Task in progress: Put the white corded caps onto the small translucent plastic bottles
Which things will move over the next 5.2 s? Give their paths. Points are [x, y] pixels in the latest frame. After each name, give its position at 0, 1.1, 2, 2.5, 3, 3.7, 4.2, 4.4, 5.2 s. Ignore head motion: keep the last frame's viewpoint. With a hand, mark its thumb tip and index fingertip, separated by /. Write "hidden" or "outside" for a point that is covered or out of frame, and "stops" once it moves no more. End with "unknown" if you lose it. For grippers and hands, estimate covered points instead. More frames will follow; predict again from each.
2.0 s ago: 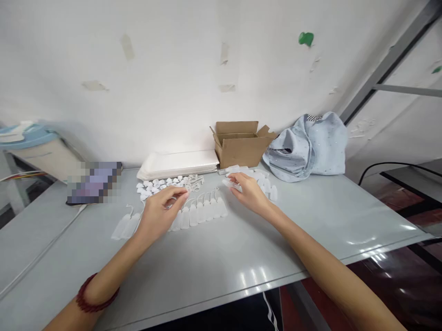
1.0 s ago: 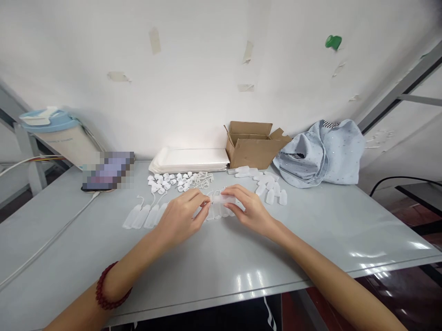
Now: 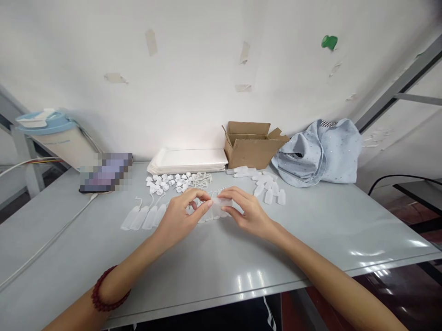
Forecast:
small translucent plastic bottle: [224, 203] [225, 206] [230, 204] [237, 197] [236, 204] stops
white corded cap: [212, 201] [214, 203] [227, 191] [236, 189] [235, 196] stops
small translucent plastic bottle: hidden hidden hidden hidden hidden hidden [257, 190] [258, 190] [247, 186]
white corded cap: hidden hidden hidden hidden hidden hidden hidden [205, 180] [186, 175]
left hand: [211, 202]/[210, 203] [216, 206]/[217, 203] [227, 210]/[232, 194] [238, 203]/[242, 191] [237, 209]/[238, 201] [237, 210]/[239, 201] [202, 186]/[202, 188] [205, 184]/[206, 189] [188, 172]/[191, 177]
right hand: [225, 206]/[217, 199] [221, 211]/[215, 199] [227, 198]/[225, 192] [241, 193]/[236, 195] [240, 201]/[236, 203] [238, 200]/[236, 204] [259, 196]/[252, 188] [268, 196]/[256, 188] [250, 189]/[243, 186]

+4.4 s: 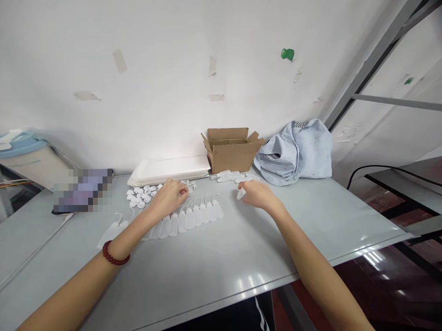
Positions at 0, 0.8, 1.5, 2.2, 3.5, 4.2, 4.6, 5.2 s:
small translucent plastic bottle: [241, 193] [229, 190] [202, 219] [205, 215] [202, 210] [206, 211] [207, 213] [226, 204]
white corded cap: [188, 188] [165, 185] [197, 206] [200, 203] [198, 197] [204, 200] [205, 203] [224, 194]
left hand: [187, 192]/[189, 197] [167, 183]/[171, 186] [194, 206]/[197, 208] [194, 209]/[201, 206] [202, 218]/[202, 198] [207, 220]/[208, 198] [208, 221]/[211, 202] [229, 212]/[230, 198]
right hand: [250, 198]/[240, 191] [232, 193]/[227, 190] [200, 213]/[199, 202] [201, 208]/[201, 203] [205, 201]/[199, 203] [202, 207]/[204, 202] [200, 209]/[208, 206] [229, 172]/[230, 189]

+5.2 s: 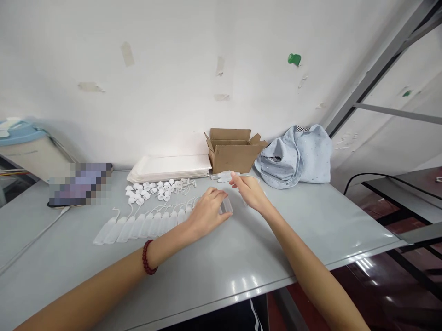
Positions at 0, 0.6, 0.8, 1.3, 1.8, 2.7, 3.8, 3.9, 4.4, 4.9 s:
small translucent plastic bottle: [227, 205] [225, 210] [225, 210] [223, 210] [232, 209] [236, 210] stops
white corded cap: [224, 195] [222, 201] [222, 202] [220, 202] [228, 201] [232, 202] stops
small translucent plastic bottle: hidden hidden hidden hidden hidden hidden [245, 186] [234, 192] [192, 224] [193, 225]
white corded cap: hidden hidden hidden hidden hidden [142, 196] [162, 192] [163, 208] [180, 219] [184, 221]
row of capped translucent bottles: [160, 224] [160, 224] [160, 224] [169, 224] [180, 222] stops
left hand: [229, 213]/[230, 199] [217, 215]/[216, 199] [151, 208]/[150, 200] [118, 224]/[112, 233] [133, 225]/[125, 229] [146, 195]/[137, 203] [166, 191]/[163, 196] [167, 201]/[163, 204] [178, 215]/[180, 215] [182, 221]/[186, 220]
right hand: [231, 172]/[231, 190] [229, 204]/[227, 202] [227, 203]/[226, 203] [219, 203]/[224, 205] [225, 203]/[231, 203] [234, 192]/[241, 198] [242, 190]/[245, 191] [230, 190]/[233, 192] [189, 231]/[188, 223] [190, 231]/[187, 222]

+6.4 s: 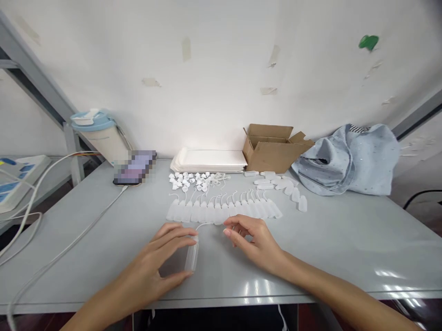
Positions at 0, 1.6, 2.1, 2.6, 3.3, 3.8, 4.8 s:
small translucent plastic bottle: [192, 257] [172, 252] stops
white corded cap: [195, 238] [176, 235] [176, 235] [176, 235] [176, 235] [176, 235] hidden
small translucent plastic bottle: hidden hidden hidden hidden [250, 170] [251, 169] [237, 217]
white corded cap: hidden hidden hidden hidden [201, 167] [195, 173] [229, 212]
left hand: [188, 264]/[198, 246] [152, 231]/[164, 230] [154, 230]/[164, 232] [195, 189]/[196, 193] [212, 167]/[209, 172] [198, 172]/[198, 174] [227, 208]/[228, 209]

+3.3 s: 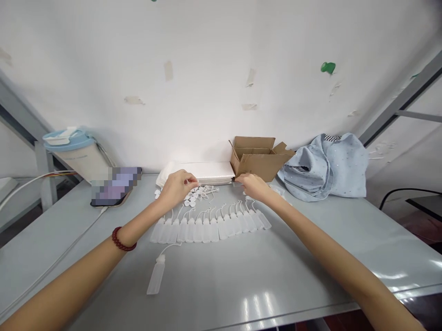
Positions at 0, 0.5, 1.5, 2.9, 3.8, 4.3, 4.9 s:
small translucent plastic bottle: [239, 180] [238, 180] [224, 234] [227, 240] [223, 247] [219, 250] [168, 293]
white corded cap: [188, 182] [182, 189] [216, 230] [221, 234] [221, 231] [218, 233] [174, 271]
left hand: [200, 181]/[197, 186] [184, 188]/[185, 189] [214, 225]/[215, 226] [225, 240]/[219, 234] [220, 238]/[217, 232] [217, 258]/[224, 236] [161, 305]/[178, 275]
right hand: [246, 184]/[237, 184] [247, 183]/[237, 183] [227, 242]/[223, 225] [227, 247]/[221, 230] [223, 240]/[216, 234] [224, 242]/[209, 237] [221, 238]/[219, 244]

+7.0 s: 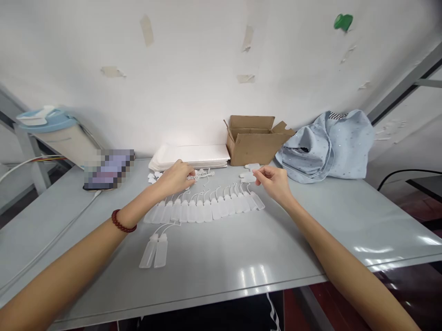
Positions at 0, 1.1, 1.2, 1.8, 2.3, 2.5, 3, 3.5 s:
small translucent plastic bottle: [249, 178] [247, 179] [247, 179] [223, 203] [223, 207] [223, 209] [221, 212] [222, 213]
white corded cap: [193, 177] [186, 184] [186, 185] [210, 202] [214, 207] stops
left hand: [195, 179]/[193, 181] [192, 177]/[190, 179] [190, 183]/[188, 184] [209, 203]/[210, 208] [213, 210]/[212, 207] [215, 212]/[214, 209] [213, 214]/[216, 211] [216, 212]/[214, 217]
right hand: [255, 170]/[258, 182] [255, 181]/[244, 178] [255, 181]/[244, 178] [231, 206]/[219, 197] [230, 212]/[216, 202] [229, 215]/[214, 204] [227, 219]/[211, 206] [224, 221]/[213, 206]

